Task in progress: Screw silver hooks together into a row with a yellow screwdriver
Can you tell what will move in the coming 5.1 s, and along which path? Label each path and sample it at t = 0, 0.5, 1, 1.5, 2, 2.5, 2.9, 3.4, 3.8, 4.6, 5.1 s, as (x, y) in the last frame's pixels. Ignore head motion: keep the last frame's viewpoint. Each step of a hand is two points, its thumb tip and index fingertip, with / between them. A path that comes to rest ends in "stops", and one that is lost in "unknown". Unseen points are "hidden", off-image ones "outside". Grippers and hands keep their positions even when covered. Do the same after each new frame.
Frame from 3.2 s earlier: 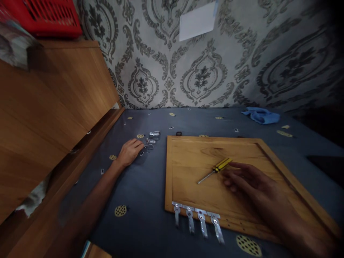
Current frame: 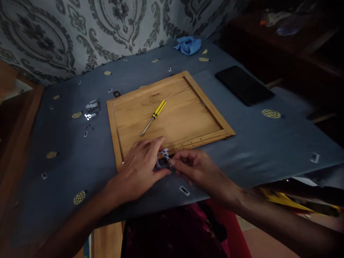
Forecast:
left hand: (166, 168)/(166, 139) (167, 163)/(167, 140) (168, 165)/(164, 139) (168, 164)/(165, 139) (168, 164)/(165, 139) (168, 164)/(165, 139) (168, 165)/(164, 140) (165, 169)/(159, 135) (165, 170)/(160, 138) (169, 165)/(164, 139) (168, 165)/(164, 140)
right hand: (164, 160)/(173, 171) (170, 160)/(171, 168) (176, 160)/(166, 150) (177, 163)/(166, 159) (177, 165)/(167, 163) (176, 165)/(167, 162) (176, 165)/(167, 162) (175, 165)/(166, 161) (175, 166)/(166, 162) (174, 167)/(166, 161) (177, 165)/(167, 159)

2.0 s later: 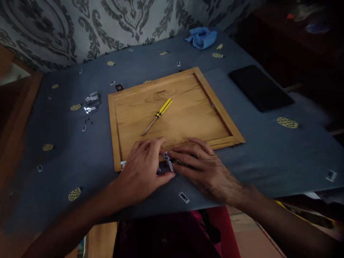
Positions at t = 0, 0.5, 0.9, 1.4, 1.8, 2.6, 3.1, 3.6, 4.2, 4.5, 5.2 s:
left hand: (169, 168)/(168, 142) (169, 168)/(168, 142) (169, 169)/(167, 142) (165, 173)/(162, 137) (165, 174)/(162, 140) (169, 169)/(167, 141) (169, 169)/(166, 142) (170, 169)/(167, 144) (170, 169)/(167, 143) (169, 170)/(166, 141) (168, 170)/(164, 139)
right hand: (179, 170)/(168, 167) (178, 171)/(168, 166) (178, 170)/(168, 166) (176, 170)/(167, 165) (176, 172)/(167, 166) (176, 173)/(167, 165) (178, 170)/(169, 164) (178, 171)/(168, 166) (178, 171)/(169, 167) (178, 170)/(170, 167) (173, 175)/(168, 167)

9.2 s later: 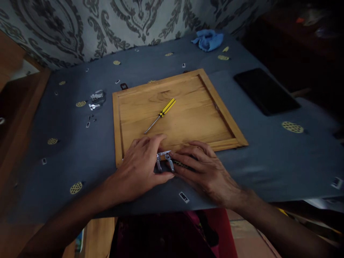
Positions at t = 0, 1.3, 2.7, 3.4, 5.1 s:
left hand: (167, 170)/(166, 138) (128, 133)/(126, 121) (94, 116)/(92, 114) (96, 108)/(92, 103) (95, 105)/(93, 100)

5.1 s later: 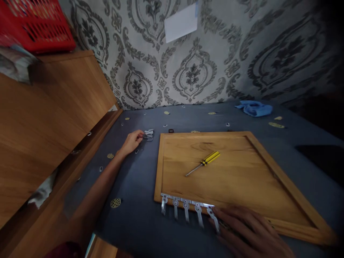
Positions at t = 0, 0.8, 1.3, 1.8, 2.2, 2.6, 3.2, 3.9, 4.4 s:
small screw: hidden hidden hidden (135, 143) (153, 151) (181, 168) (213, 207) stops
left hand: (145, 138)/(144, 134) (141, 146)/(143, 149) (142, 142)/(141, 140) (138, 141)/(137, 140) (154, 152)/(152, 152) (182, 170)/(180, 169) (212, 206)/(214, 211) stops
right hand: (224, 237)/(209, 223) (222, 244)/(213, 231) (221, 241)/(208, 228) (222, 241)/(210, 229) (220, 234)/(210, 227) stops

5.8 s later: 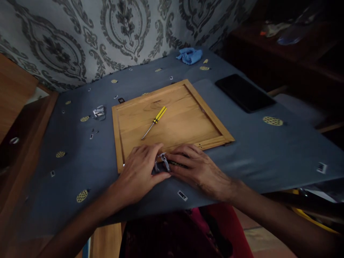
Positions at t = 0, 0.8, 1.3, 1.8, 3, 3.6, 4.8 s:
yellow screwdriver: (155, 122) (155, 122) (155, 122) (155, 122) (155, 122) (155, 122) (189, 108)
left hand: (167, 171)/(165, 147) (166, 170)/(162, 144) (167, 169)/(160, 140) stops
right hand: (169, 172)/(166, 169) (170, 171)/(165, 166) (179, 167)/(165, 164) (174, 162)/(161, 157) (163, 158)/(157, 156) (164, 159)/(159, 156) (193, 90)/(195, 100)

